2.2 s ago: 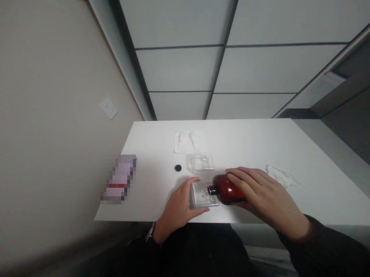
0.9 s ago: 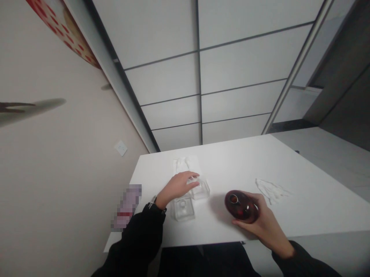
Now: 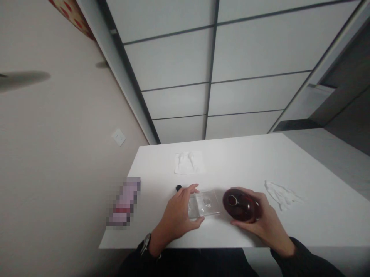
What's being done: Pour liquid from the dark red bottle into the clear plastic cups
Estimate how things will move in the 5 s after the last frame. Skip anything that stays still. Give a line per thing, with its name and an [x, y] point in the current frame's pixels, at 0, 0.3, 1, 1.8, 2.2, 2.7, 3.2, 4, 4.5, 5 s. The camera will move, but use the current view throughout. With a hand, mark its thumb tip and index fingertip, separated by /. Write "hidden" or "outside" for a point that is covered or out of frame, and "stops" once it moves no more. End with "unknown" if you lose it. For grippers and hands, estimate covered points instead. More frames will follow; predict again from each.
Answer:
dark red bottle: [241, 205] [237, 201] [233, 196] [235, 192] stops
right hand: [231, 217]/[239, 190] [230, 208]/[233, 187] [233, 195]/[224, 186] [235, 192]/[222, 187] [236, 192]/[222, 188] [234, 191]/[222, 187] [234, 190]/[222, 186] stops

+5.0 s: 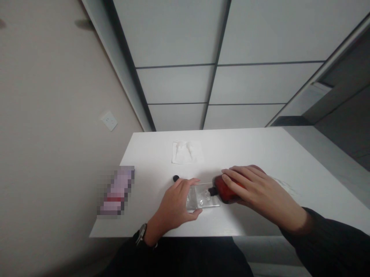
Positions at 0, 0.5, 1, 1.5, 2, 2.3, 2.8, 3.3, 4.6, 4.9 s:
dark red bottle: [237, 185] [237, 185] [237, 185] [237, 184] [237, 185] [237, 185] [238, 184] [238, 184] [233, 189] [243, 190]
left hand: [196, 210]/[199, 183] [196, 210]/[200, 184] [197, 209]/[199, 187] [197, 209]/[200, 192] [198, 209]/[199, 190] [197, 210]/[198, 187] [197, 210]/[198, 186] [197, 210]/[198, 187] [197, 208]/[199, 182] [201, 205]/[198, 176]
right hand: [235, 182]/[222, 179] [235, 182]/[221, 178] [235, 182]/[222, 179] [236, 181]/[222, 179] [236, 181]/[223, 178] [235, 181]/[222, 179] [236, 181]/[222, 179] [236, 181]/[222, 179] [228, 197]/[228, 177] [232, 202]/[244, 181]

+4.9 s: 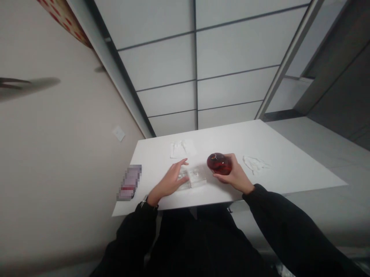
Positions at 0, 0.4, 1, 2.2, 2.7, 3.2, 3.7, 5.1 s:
dark red bottle: [220, 164] [219, 166] [211, 163] [214, 158] [213, 157] [212, 157] [211, 157] [206, 156]
left hand: [190, 177]/[187, 160] [186, 180]/[182, 162] [194, 187]/[189, 164] stops
right hand: [213, 174]/[220, 158] [214, 176]/[218, 159] [213, 167]/[204, 156] [215, 161]/[201, 157] [215, 160]/[200, 157] [215, 159]/[199, 157] [215, 158]/[198, 157] [206, 160]/[191, 161]

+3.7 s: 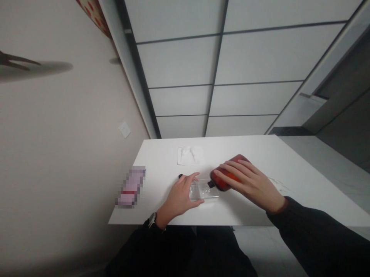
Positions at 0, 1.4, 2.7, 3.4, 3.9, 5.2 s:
dark red bottle: [230, 173] [226, 171] [230, 173] [228, 174] [222, 169] [225, 169]
clear square plastic cup: [193, 190] [193, 190] [192, 190] [191, 178] [189, 173] [189, 173]
black bottle cap: [180, 176] [180, 176] [180, 176] [180, 176] [180, 176] [227, 201]
left hand: [201, 201]/[200, 174] [201, 202]/[199, 175] [200, 200]/[199, 174] [198, 186]/[198, 163] [183, 165]/[177, 146] [222, 210]/[227, 190]
right hand: [235, 175]/[215, 171] [226, 176]/[209, 175] [228, 178]/[215, 170] [224, 180]/[228, 164] [224, 177]/[225, 156] [231, 199]/[228, 187]

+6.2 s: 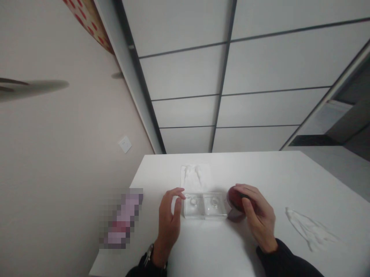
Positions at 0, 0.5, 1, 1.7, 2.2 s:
left hand: [176, 198]/[183, 199] [179, 197]/[184, 199] [181, 199]/[184, 195] [181, 199]/[184, 194] [189, 168]/[186, 167]

